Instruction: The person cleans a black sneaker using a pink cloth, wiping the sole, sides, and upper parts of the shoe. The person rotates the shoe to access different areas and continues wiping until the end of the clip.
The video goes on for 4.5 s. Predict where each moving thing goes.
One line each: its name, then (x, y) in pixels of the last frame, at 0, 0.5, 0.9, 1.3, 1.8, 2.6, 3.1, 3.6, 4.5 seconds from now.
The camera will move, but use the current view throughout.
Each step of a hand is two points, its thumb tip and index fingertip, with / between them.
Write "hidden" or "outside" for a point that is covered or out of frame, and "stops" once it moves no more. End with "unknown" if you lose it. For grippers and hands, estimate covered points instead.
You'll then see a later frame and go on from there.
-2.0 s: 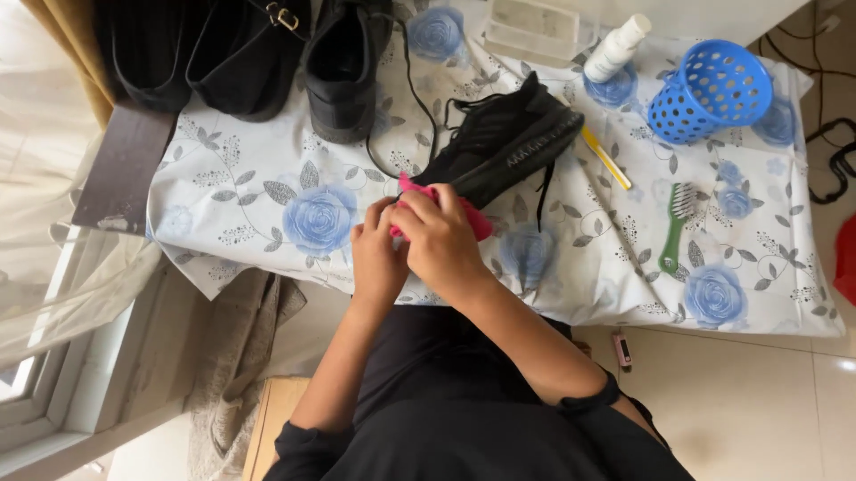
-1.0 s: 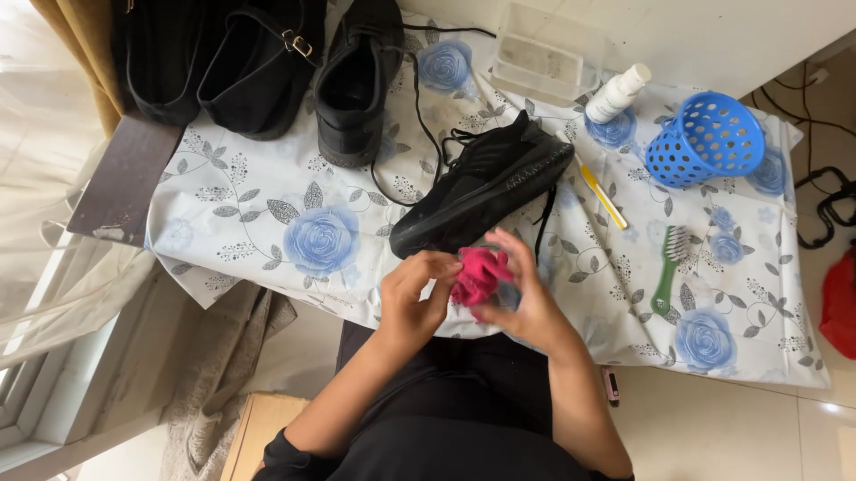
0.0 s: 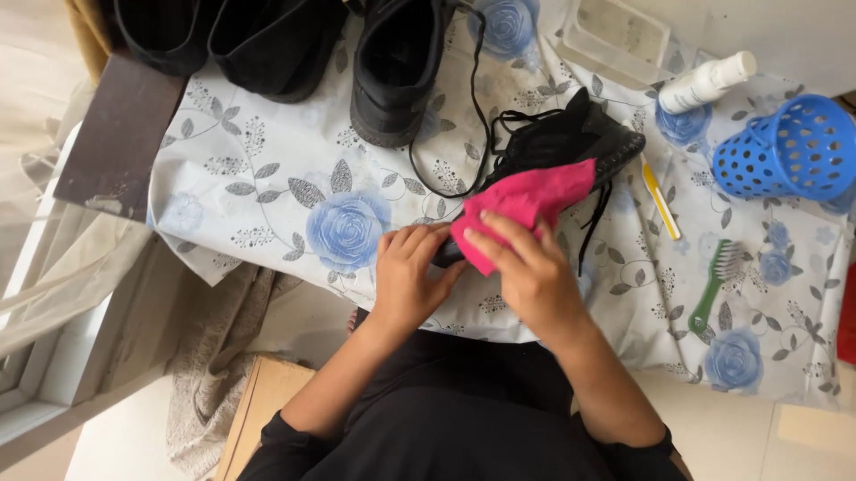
black lace-up sneaker: (546, 160) (547, 178) (562, 189) (556, 185) (562, 182) (566, 178) (582, 178) (584, 177) (579, 171)
pink cloth: (522, 207) (556, 219) (710, 247) (661, 186) (679, 204) (613, 227) (614, 242) (595, 263) (640, 228)
left hand: (465, 263)/(453, 232) (477, 269)/(476, 250) (479, 273)/(490, 261) (487, 272)/(494, 258) (488, 266)/(499, 249) (565, 250)/(576, 227) (569, 253)/(587, 235) (566, 254)/(591, 232) (558, 250)/(585, 224)
right hand: (500, 246)/(467, 232) (546, 249)/(526, 231) (648, 258)/(639, 238) (658, 201)/(647, 178) (682, 213)/(676, 192) (606, 234)/(607, 210) (608, 252)/(611, 223) (593, 274)/(587, 253) (630, 233)/(630, 209)

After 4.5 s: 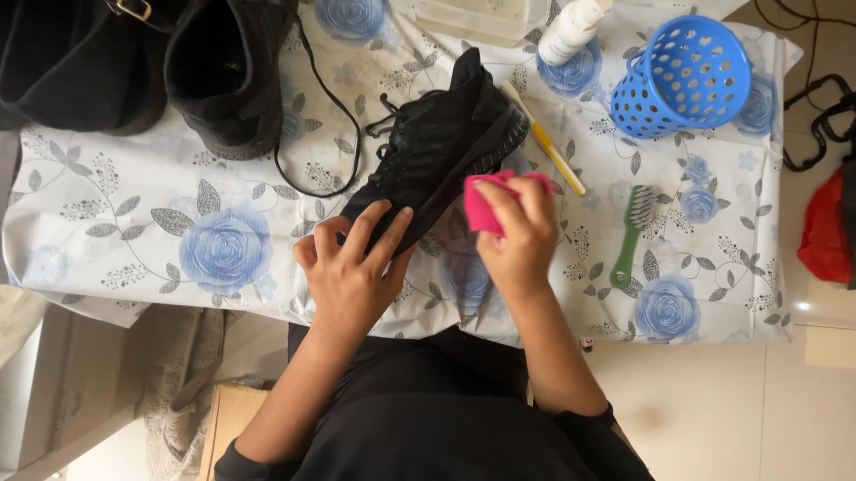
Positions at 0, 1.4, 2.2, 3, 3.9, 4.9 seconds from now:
black lace-up sneaker: (435, 151) (443, 167) (440, 161) (438, 157) (452, 151) (457, 155)
pink cloth: (498, 200) (506, 231) (523, 199) (537, 175) (554, 168) (557, 168)
left hand: (404, 241)/(410, 211) (414, 256)/(423, 233) (408, 244)/(407, 216) (385, 223)/(390, 182) (395, 229)/(407, 195) (397, 235)/(411, 201)
right hand: (494, 206)/(478, 183) (514, 227)/(510, 190) (538, 185)/(529, 146) (550, 173)/(526, 147) (553, 133)/(551, 144) (564, 134)/(558, 144)

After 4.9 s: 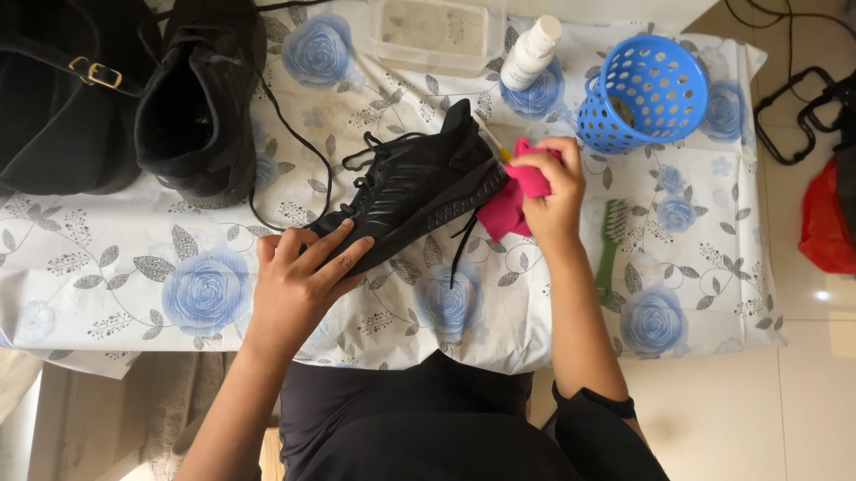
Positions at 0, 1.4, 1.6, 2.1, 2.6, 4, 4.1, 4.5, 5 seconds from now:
black lace-up sneaker: (412, 187) (404, 179) (404, 175) (415, 181) (377, 203) (399, 223) (390, 232) (371, 240) (379, 242)
pink cloth: (516, 191) (503, 183) (506, 186) (508, 186) (514, 188) (565, 272) (559, 283) (493, 302) (500, 308)
left hand: (361, 268)/(369, 236) (351, 244)/(348, 202) (349, 243)/(346, 201) (354, 247)/(358, 206) (469, 220)/(462, 141) (475, 258)/(505, 205) (462, 263)/(502, 214) (433, 259)/(443, 204) (443, 293)/(497, 243)
right hand: (520, 157)/(514, 167) (505, 175)/(504, 154) (524, 184)/(518, 152) (520, 192)/(518, 162) (526, 166)/(529, 139) (543, 273)/(520, 261) (545, 289)/(534, 265) (495, 282)/(495, 282) (508, 308)/(491, 298)

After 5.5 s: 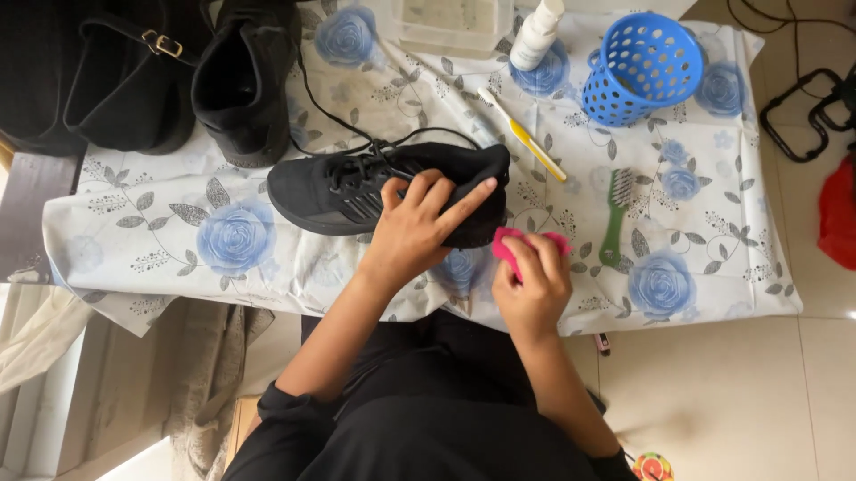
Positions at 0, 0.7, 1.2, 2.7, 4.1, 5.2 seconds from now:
black lace-up sneaker: (388, 190) (373, 181) (370, 187) (372, 209) (375, 216) (384, 204)
pink cloth: (522, 249) (487, 266) (526, 235) (516, 249) (517, 231) (530, 226)
left hand: (446, 228)/(488, 184) (434, 213)/(461, 163) (427, 226)/(447, 175) (413, 253)/(425, 206) (415, 255)/(422, 215) (430, 240)/(442, 198)
right hand: (517, 248)/(504, 240) (484, 267)/(464, 260) (530, 238)/(499, 233) (524, 257)/(489, 257) (523, 234)/(488, 251) (538, 229)/(504, 224)

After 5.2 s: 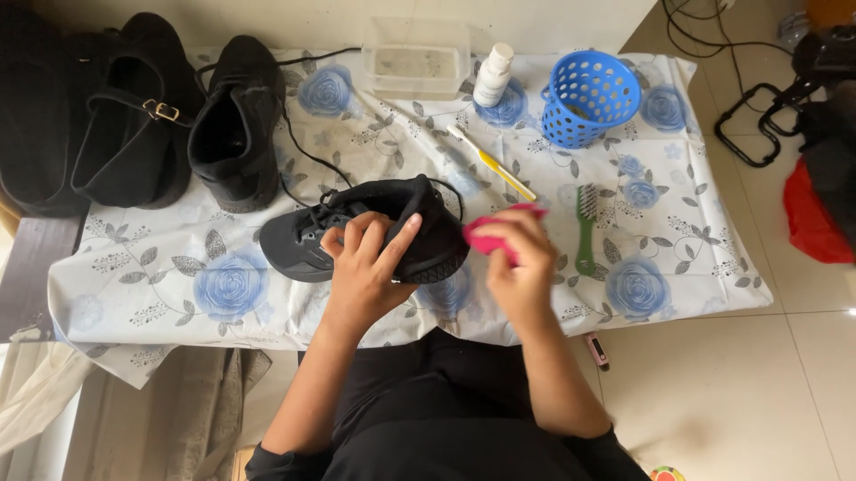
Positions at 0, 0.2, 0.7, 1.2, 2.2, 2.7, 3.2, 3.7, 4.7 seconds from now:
black lace-up sneaker: (368, 230) (367, 230) (366, 227) (362, 224) (376, 211) (387, 203) (390, 201) (390, 226) (386, 221)
pink cloth: (498, 235) (479, 268) (474, 264) (472, 229) (480, 244) (455, 261) (465, 238) (487, 229) (465, 202)
left hand: (413, 260)/(418, 218) (411, 261)/(414, 214) (416, 265)/(422, 212) (413, 259)/(394, 207) (415, 251)/(374, 184) (426, 241)/(388, 171) (422, 244)/(403, 138) (450, 224)/(426, 154) (343, 252)/(313, 221)
right hand: (506, 238)/(474, 235) (490, 267)/(459, 269) (489, 258)/(464, 271) (471, 222)/(457, 244) (493, 242)/(474, 248) (461, 234)/(448, 237) (467, 230)/(450, 237) (508, 221)/(512, 200) (449, 206)/(462, 179)

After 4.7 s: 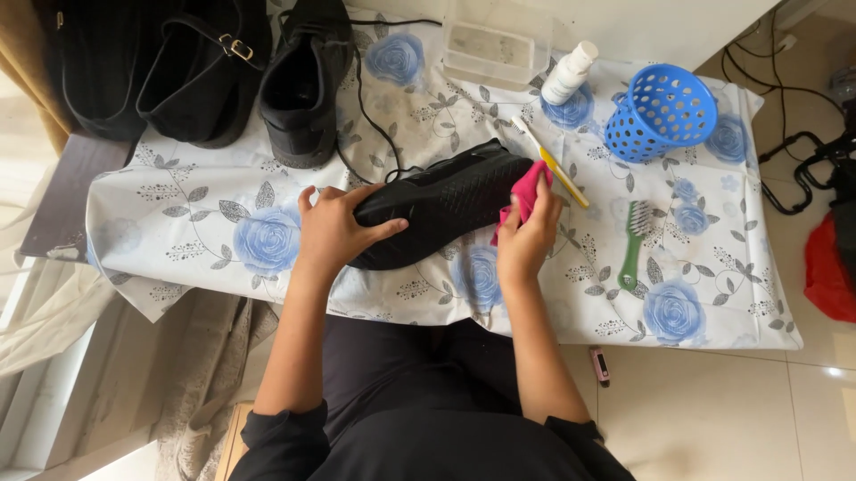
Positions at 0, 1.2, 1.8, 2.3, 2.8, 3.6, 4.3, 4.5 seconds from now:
pink cloth: (523, 198) (412, 249) (409, 255) (448, 270) (458, 260) (463, 256) (463, 256) (454, 262)
left hand: (408, 226)/(378, 190) (358, 204)/(364, 167) (329, 218)/(332, 172) (327, 231)/(333, 187) (443, 359)/(443, 341) (466, 355)/(466, 346) (463, 375)/(467, 360) (464, 375)/(462, 355)
right hand: (517, 199)/(541, 174) (403, 268)/(387, 247) (410, 268)/(394, 254) (446, 264)/(450, 247) (446, 278)/(453, 255) (337, 420)/(327, 409) (443, 373)/(430, 361) (442, 289)/(468, 231)

